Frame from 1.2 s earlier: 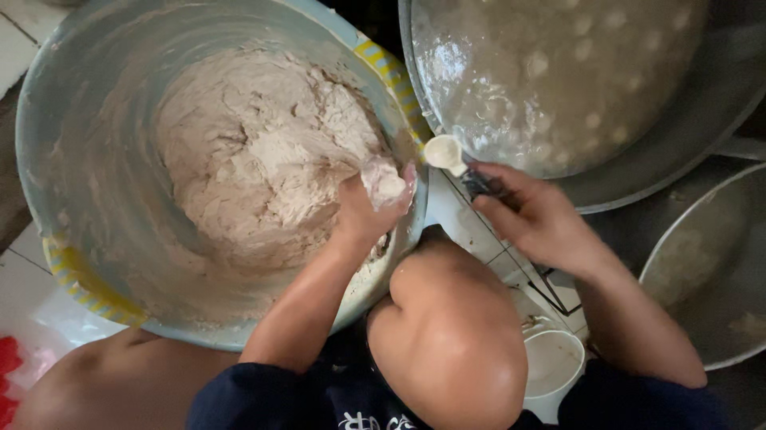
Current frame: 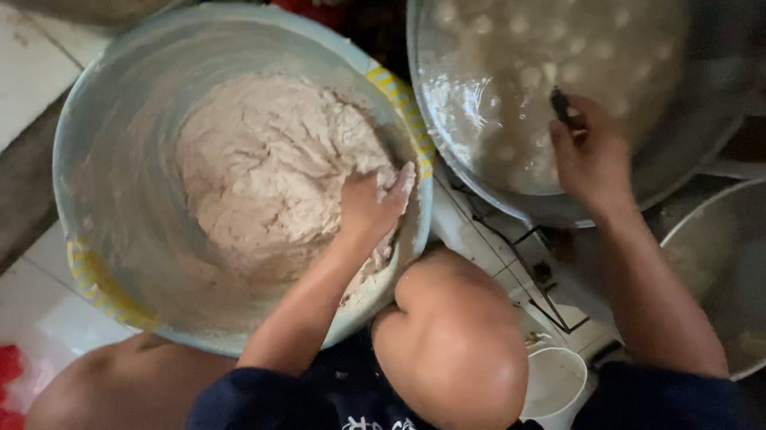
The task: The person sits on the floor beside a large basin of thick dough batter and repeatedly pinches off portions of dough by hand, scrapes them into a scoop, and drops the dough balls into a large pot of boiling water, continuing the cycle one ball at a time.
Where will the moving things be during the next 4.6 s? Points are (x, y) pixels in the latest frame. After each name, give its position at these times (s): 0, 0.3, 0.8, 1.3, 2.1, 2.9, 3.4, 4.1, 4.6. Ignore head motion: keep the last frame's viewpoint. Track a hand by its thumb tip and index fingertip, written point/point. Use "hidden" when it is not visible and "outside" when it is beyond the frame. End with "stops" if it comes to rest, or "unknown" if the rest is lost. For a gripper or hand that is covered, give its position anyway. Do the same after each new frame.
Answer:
small white scoop with dark handle: (558, 98) (459, 175) (456, 174) (473, 168) (503, 134) (427, 191) (500, 78) (428, 178) (476, 104)
small dough ball: hidden (397, 196) (441, 158) (457, 148) hidden hidden hidden hidden hidden
small dough ball: hidden hidden hidden hidden hidden hidden hidden (400, 176) (456, 89)
left hand: (409, 173)/(394, 188) (418, 182)/(401, 184) (403, 184)/(390, 174) (410, 179)/(398, 187) (403, 177)/(393, 161) (398, 175)/(393, 165) (403, 170)/(391, 160) (413, 180)/(407, 168) (402, 167)/(392, 166)
right hand: (553, 130)/(561, 104) (492, 201)/(480, 182) (483, 199)/(468, 189) (504, 193)/(492, 172) (524, 165)/(519, 143) (458, 215)/(443, 198) (512, 104)/(514, 83) (455, 205)/(447, 184) (496, 129)/(497, 106)

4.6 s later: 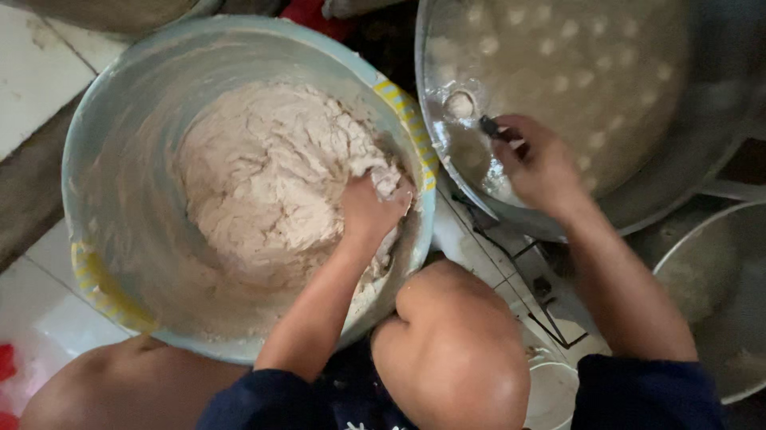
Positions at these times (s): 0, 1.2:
small white scoop with dark handle: (479, 119) (492, 109)

